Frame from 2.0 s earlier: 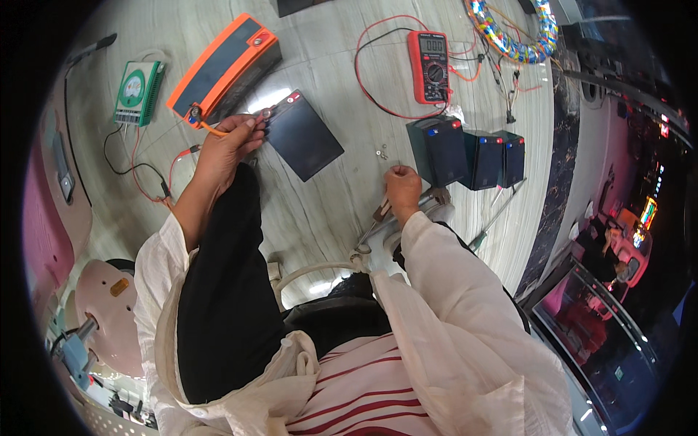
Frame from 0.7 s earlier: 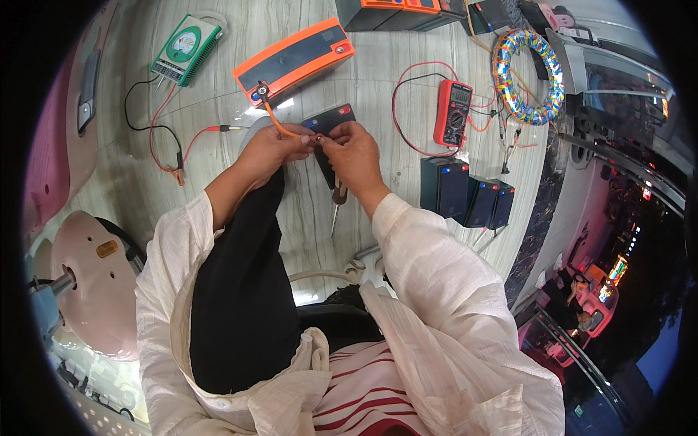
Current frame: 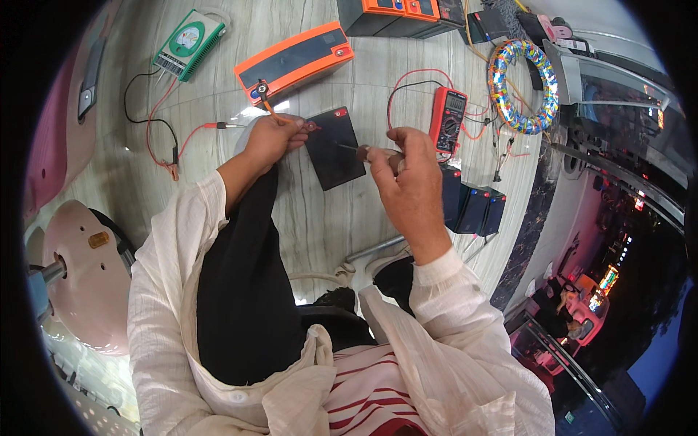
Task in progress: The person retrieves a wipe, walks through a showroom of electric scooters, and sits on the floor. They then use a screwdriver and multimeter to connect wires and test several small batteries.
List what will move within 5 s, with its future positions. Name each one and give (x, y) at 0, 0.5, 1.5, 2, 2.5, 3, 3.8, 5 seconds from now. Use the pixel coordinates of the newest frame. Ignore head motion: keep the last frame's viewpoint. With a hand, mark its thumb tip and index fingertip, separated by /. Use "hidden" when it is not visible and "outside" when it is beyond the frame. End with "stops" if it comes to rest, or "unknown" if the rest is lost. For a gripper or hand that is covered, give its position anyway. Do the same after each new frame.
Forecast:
wooden-handled screwdriver: (369, 154) (352, 147) (357, 147) (362, 145) (358, 146) (344, 153) (327, 129) (314, 126)
short orange jumper wire: (276, 119) (276, 118) (276, 117) (275, 118) (275, 118) (277, 119) (280, 114) (290, 111)
right hand: (384, 152)/(395, 139) (358, 165)/(371, 144) (367, 155)/(381, 145) (380, 149)/(390, 147) (370, 153)/(383, 146) (353, 175)/(357, 150) (332, 142)/(344, 127) (316, 143)/(337, 119)

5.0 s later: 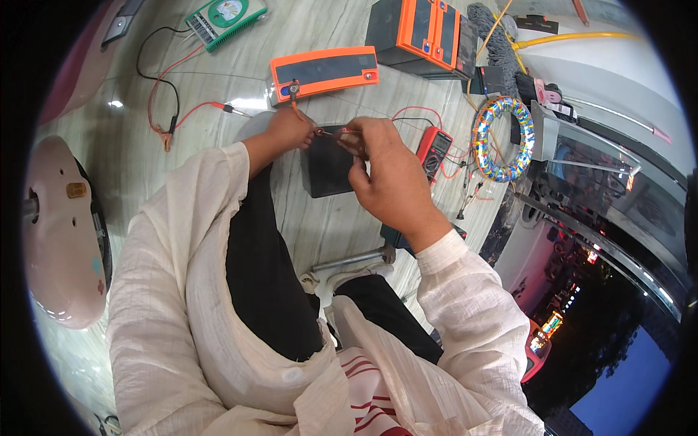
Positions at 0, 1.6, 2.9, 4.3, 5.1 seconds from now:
short orange jumper wire: (300, 114) (298, 118) (305, 129) (308, 127) (298, 123)
left hand: (316, 124)/(316, 131) (302, 128)/(294, 124) (307, 143)/(293, 144) (311, 135)/(305, 138) (301, 128)/(296, 133)
right hand: (343, 154)/(366, 138) (352, 154)/(371, 143) (341, 163)/(361, 149) (362, 165)/(367, 144) (337, 150)/(339, 153)

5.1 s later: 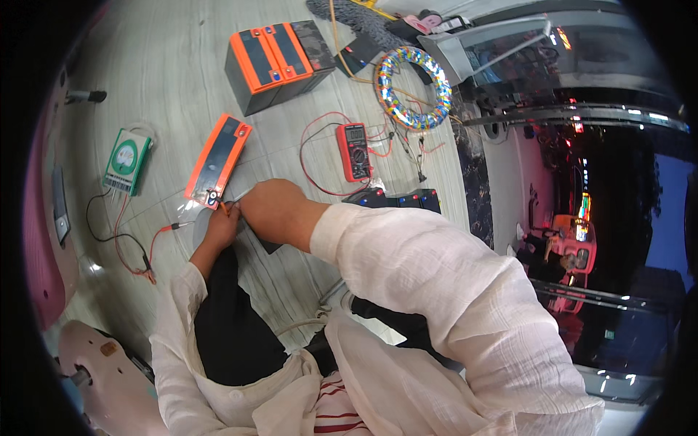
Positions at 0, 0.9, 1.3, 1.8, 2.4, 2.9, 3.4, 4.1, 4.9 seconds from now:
wooden-handled screwdriver: hidden (254, 196) (264, 177) (451, 176) (413, 156) (468, 170) (335, 189) (331, 160) (276, 118)
red wire with ring terminals: (433, 148) (433, 148) (433, 148) (433, 148) (437, 151) (443, 156) (316, 191) (237, 170) (268, 183)
left hand: (237, 204)/(237, 209) (241, 203)/(238, 212) (236, 217)/(230, 222) (168, 236)/(172, 238) (144, 254)/(150, 260) (138, 195)/(139, 193) (311, 210)/(310, 185) (204, 163)/(214, 158) (234, 164)/(245, 163)
right hand: (255, 213)/(259, 213) (259, 195)/(277, 190) (282, 182)/(299, 183) (435, 172)/(431, 173) (414, 164)/(413, 155) (457, 168)/(461, 157) (319, 211)/(314, 185) (343, 179)/(343, 159) (286, 116)/(299, 97)

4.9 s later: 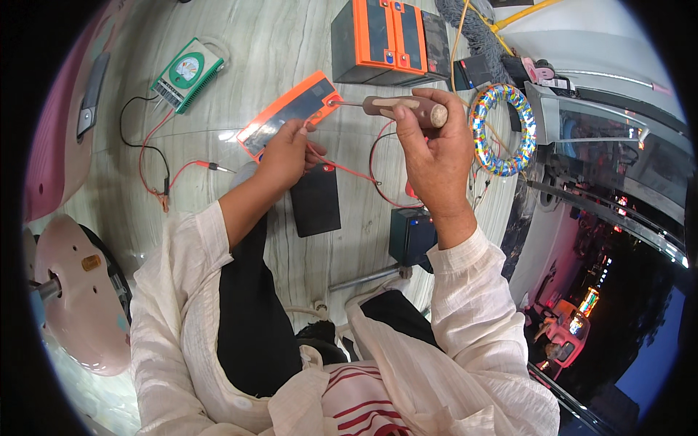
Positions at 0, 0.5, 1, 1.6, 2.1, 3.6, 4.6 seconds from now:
wooden-handled screwdriver: (384, 106) (379, 99) (360, 83) (370, 91) (368, 91) stops
right hand: (398, 110)/(419, 95) (390, 102)/(409, 85) (369, 79)/(382, 67) (373, 89)/(392, 71) (389, 89)/(400, 73) (378, 88)/(398, 76) (387, 87)/(402, 71)

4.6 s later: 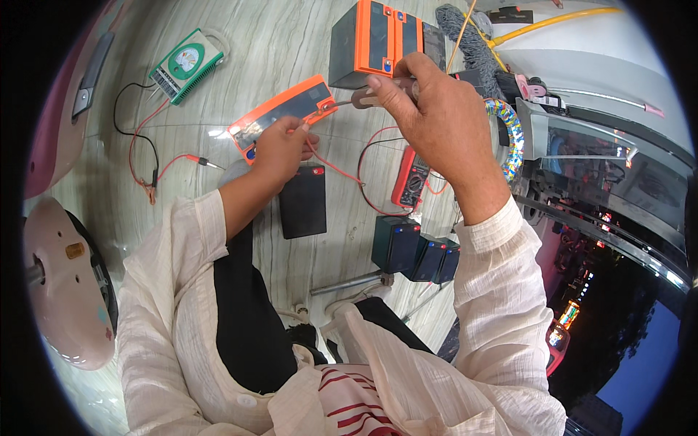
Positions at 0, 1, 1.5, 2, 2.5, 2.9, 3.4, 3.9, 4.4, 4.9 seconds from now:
wooden-handled screwdriver: (365, 98) (372, 101) (381, 100) (378, 103) (369, 97) (359, 95) (363, 94) (366, 97) (367, 101) (364, 95)
left hand: (306, 125)/(308, 128) (309, 119)/(311, 127) (312, 118)/(314, 126) (315, 118)/(316, 128) (319, 132)/(320, 138) (316, 137)/(324, 144) stops
right hand: (389, 95)/(405, 80) (390, 100)/(401, 84) (399, 109)/(404, 80) (396, 109)/(402, 88) (381, 101)/(395, 81) (363, 96)/(396, 86) (366, 101)/(394, 79) (366, 108)/(394, 85) (376, 103)/(390, 80) (375, 96)/(386, 78)

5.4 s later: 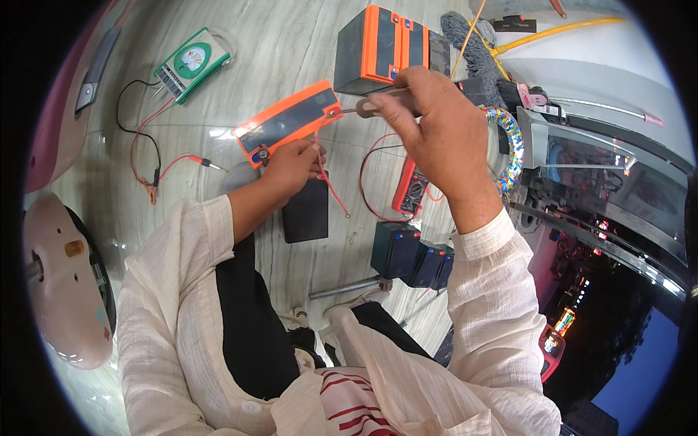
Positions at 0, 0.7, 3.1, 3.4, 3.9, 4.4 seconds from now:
wooden-handled screwdriver: (372, 107) (374, 104) (375, 103) (382, 88) (403, 161) (356, 213)
orange-topped battery: (288, 121) (288, 121) (288, 121) (288, 121) (297, 123) (306, 124)
red wire with ring terminals: (322, 169) (321, 173) (311, 174) (306, 172) (295, 172) (295, 172)
left hand: (317, 144)/(323, 154) (317, 144)/(323, 154) (311, 146)/(316, 154) (305, 141)/(309, 152) (285, 89)/(277, 82) (308, 81)/(285, 80)
right hand: (383, 103)/(403, 87) (377, 103)/(403, 92) (383, 90)/(411, 94) (376, 84)/(406, 93) (411, 182)/(424, 186) (370, 202)/(374, 200)

